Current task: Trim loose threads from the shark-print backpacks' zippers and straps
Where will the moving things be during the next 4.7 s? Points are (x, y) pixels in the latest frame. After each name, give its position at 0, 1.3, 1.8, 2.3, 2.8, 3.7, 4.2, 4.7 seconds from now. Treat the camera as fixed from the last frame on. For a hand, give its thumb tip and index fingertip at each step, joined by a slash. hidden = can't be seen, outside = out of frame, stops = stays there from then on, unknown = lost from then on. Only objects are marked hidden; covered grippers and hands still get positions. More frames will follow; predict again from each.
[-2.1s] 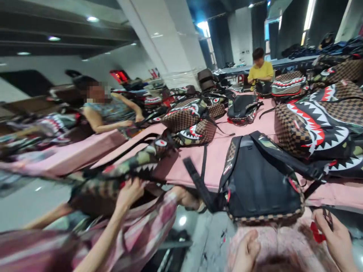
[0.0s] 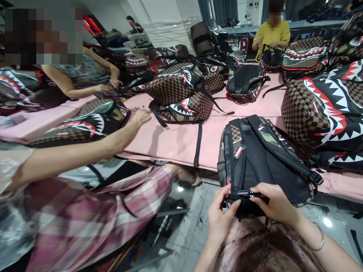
small black thread snips: (250, 195) (234, 164) (239, 182) (233, 182) (234, 184) (238, 186) (241, 170) (249, 176)
left hand: (238, 201)/(231, 186) (233, 191)/(222, 179) (219, 186)/(222, 184) (222, 188)/(226, 185) (225, 188)/(228, 185) (225, 188)/(228, 185) (214, 244)/(209, 217) (202, 218)/(209, 210)
right hand: (253, 198)/(251, 197) (231, 170)/(232, 169) (240, 183)/(239, 179) (238, 184)/(235, 183) (235, 187)/(234, 183) (237, 187)/(236, 185) (237, 171)/(237, 173) (247, 180)/(247, 173)

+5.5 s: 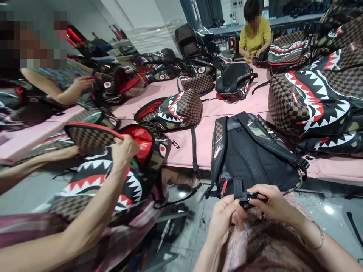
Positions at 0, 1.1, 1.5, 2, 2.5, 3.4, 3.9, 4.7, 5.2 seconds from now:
small black thread snips: (254, 196) (258, 174) (255, 186) (253, 194) (253, 196) (222, 173) (227, 173) (229, 178) (235, 180)
left hand: (241, 200)/(242, 208) (248, 207)/(245, 197) (241, 203)/(238, 194) (241, 202)/(240, 193) (239, 203)/(238, 195) (200, 176)/(200, 173) (205, 181)/(201, 176) (208, 184)/(209, 190) (213, 184)/(219, 186)
right hand: (250, 202)/(247, 197) (247, 180)/(254, 184) (259, 191)/(255, 185) (261, 200)/(257, 194) (259, 200)/(258, 199) (219, 178)/(219, 170) (219, 181)/(222, 181) (223, 180)/(222, 184) (240, 182)/(235, 181)

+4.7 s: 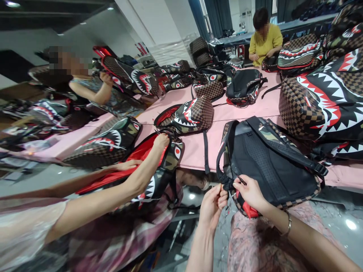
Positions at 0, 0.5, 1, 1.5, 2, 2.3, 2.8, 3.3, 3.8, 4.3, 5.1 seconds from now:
small black thread snips: (241, 181) (247, 182) (245, 188) (242, 188) (243, 187) stops
left hand: (222, 185)/(222, 192) (227, 186)/(232, 188) (225, 185)/(234, 187) stops
right hand: (235, 183)/(235, 186) (253, 185)/(248, 184) (252, 188)/(248, 192) (251, 188)/(246, 190) (253, 187)/(248, 189) (251, 189)/(245, 190) (251, 188)/(245, 190) (252, 188)/(246, 190) (253, 187)/(248, 189) stops

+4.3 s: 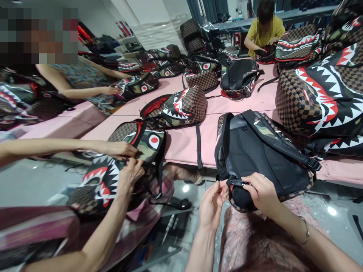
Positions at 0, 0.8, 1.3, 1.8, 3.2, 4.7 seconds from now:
small black thread snips: (238, 183) (238, 183) (237, 183) (235, 183) (230, 185) (236, 182)
left hand: (220, 183)/(229, 183) (221, 183)/(229, 183) (220, 183)/(228, 183) (221, 184)/(228, 184) (219, 181)/(217, 190) (230, 188)/(228, 192)
right hand: (247, 183)/(242, 184) (247, 183)/(242, 183) (246, 183)/(241, 184) (242, 185)/(238, 187) (237, 187)/(231, 182) (235, 185)/(232, 182)

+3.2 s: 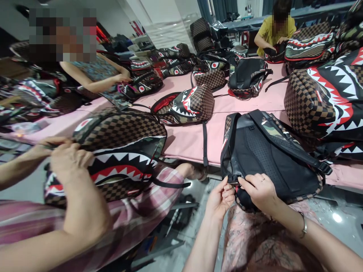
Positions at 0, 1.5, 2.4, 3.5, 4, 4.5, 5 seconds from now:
black-backed checkered shark backpack: (269, 159) (270, 159) (272, 160) (267, 162) (254, 160) (252, 164) (251, 164)
small black thread snips: (237, 184) (243, 181) (240, 185) (299, 170) (310, 171) (270, 207) (270, 207)
left hand: (226, 179)/(224, 187) (237, 186)/(235, 190) (229, 183)/(223, 190) (215, 179)/(212, 178) (197, 161)/(199, 160) (252, 167)/(252, 164) (258, 160)/(259, 165)
right hand: (244, 185)/(238, 180) (241, 183)/(239, 180) (247, 183)/(243, 183) (293, 172)/(294, 159) (302, 174)/(302, 166) (274, 215)/(267, 207) (271, 212)/(266, 202)

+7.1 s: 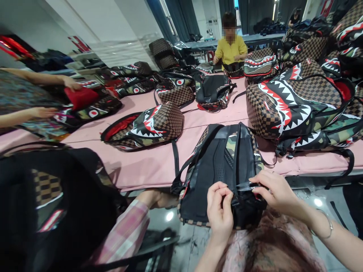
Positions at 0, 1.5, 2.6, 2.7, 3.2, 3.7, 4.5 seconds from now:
small black thread snips: (247, 186) (242, 223) (246, 189) (245, 191) (255, 198) (261, 188) (253, 186)
left hand: (228, 194)/(231, 196) (241, 183)/(234, 192) (234, 183)/(231, 188) (236, 183)/(232, 189) (231, 181)/(231, 185) (233, 182)/(232, 187) (228, 180)/(228, 183)
right hand: (255, 187)/(250, 186) (251, 209)/(249, 215) (254, 188)/(251, 186) (251, 190)/(250, 188) (248, 202)/(251, 204) (261, 192)/(259, 192) (253, 191)/(249, 188)

